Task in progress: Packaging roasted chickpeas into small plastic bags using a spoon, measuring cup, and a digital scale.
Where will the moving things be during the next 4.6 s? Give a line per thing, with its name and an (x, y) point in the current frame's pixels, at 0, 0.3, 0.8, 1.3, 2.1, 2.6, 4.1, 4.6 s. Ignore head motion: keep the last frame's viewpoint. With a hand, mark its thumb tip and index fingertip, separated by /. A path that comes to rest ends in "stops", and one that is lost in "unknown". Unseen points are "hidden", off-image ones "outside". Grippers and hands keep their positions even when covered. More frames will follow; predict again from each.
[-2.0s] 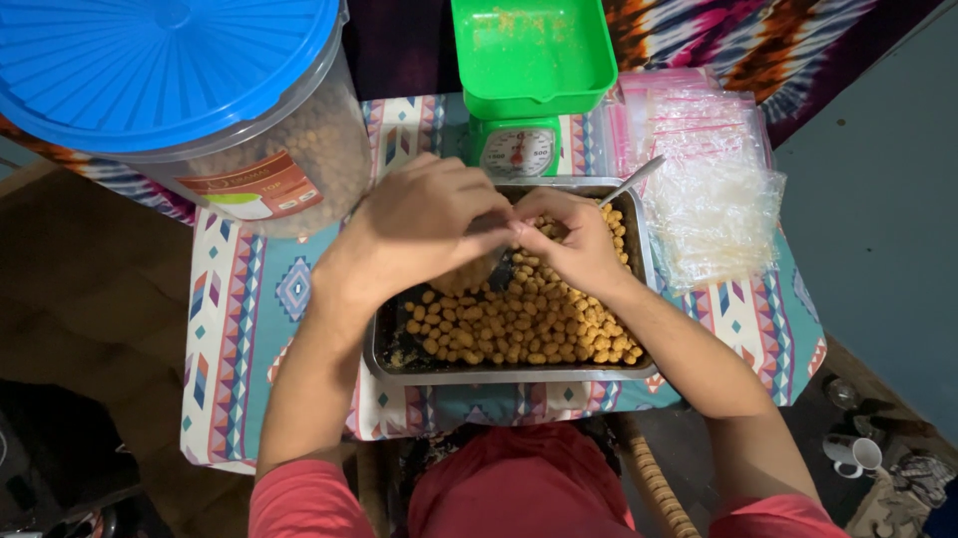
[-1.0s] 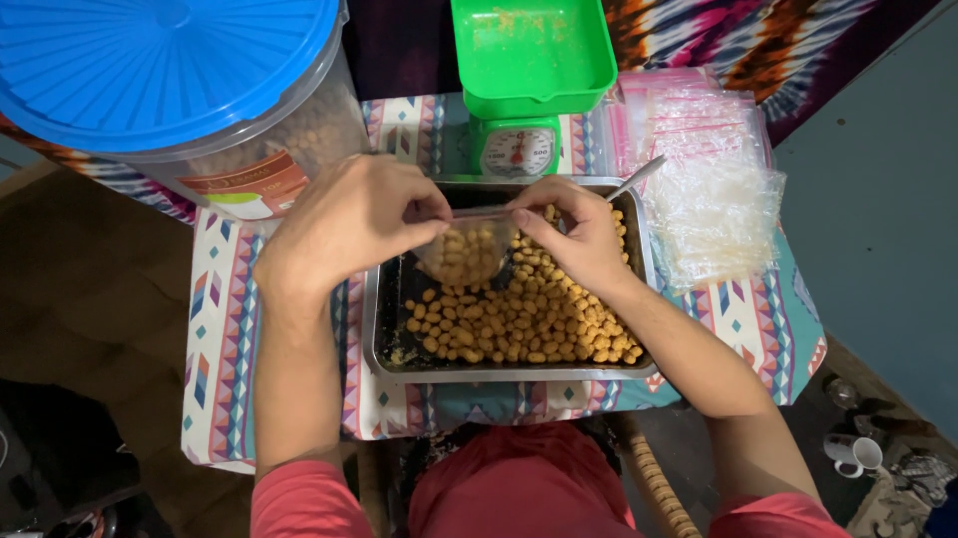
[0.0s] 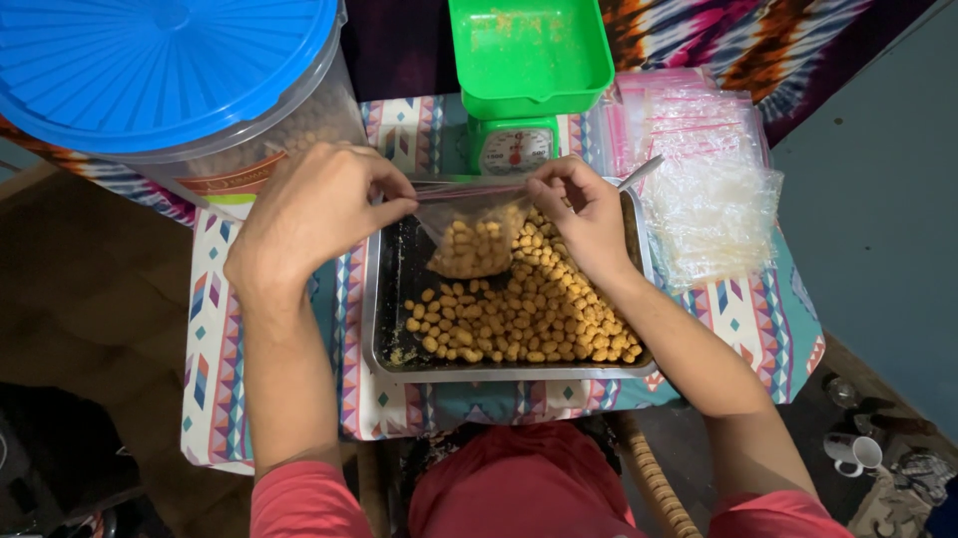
left hand: (410, 208)/(409, 204) (409, 206)/(403, 206) (410, 207)/(403, 205) (418, 207)/(406, 205) (423, 207)/(414, 202) (425, 210)/(414, 205) (435, 207)/(426, 207) (441, 208)/(434, 206)

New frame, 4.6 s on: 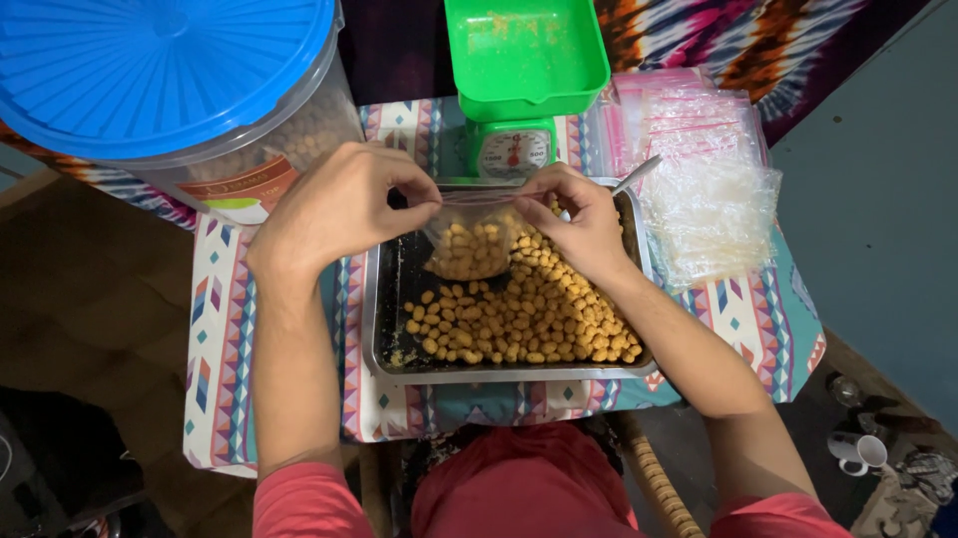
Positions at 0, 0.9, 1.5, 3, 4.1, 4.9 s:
left hand: (438, 209)/(431, 207) (446, 213)/(440, 212) (454, 211)/(452, 207) (467, 205)/(457, 209) (482, 216)/(471, 222) (490, 216)/(471, 229)
right hand: (518, 204)/(520, 193) (516, 206)/(517, 196) (515, 208)/(518, 198) (516, 204)/(520, 195) (512, 216)/(517, 207) (510, 221)/(515, 212)

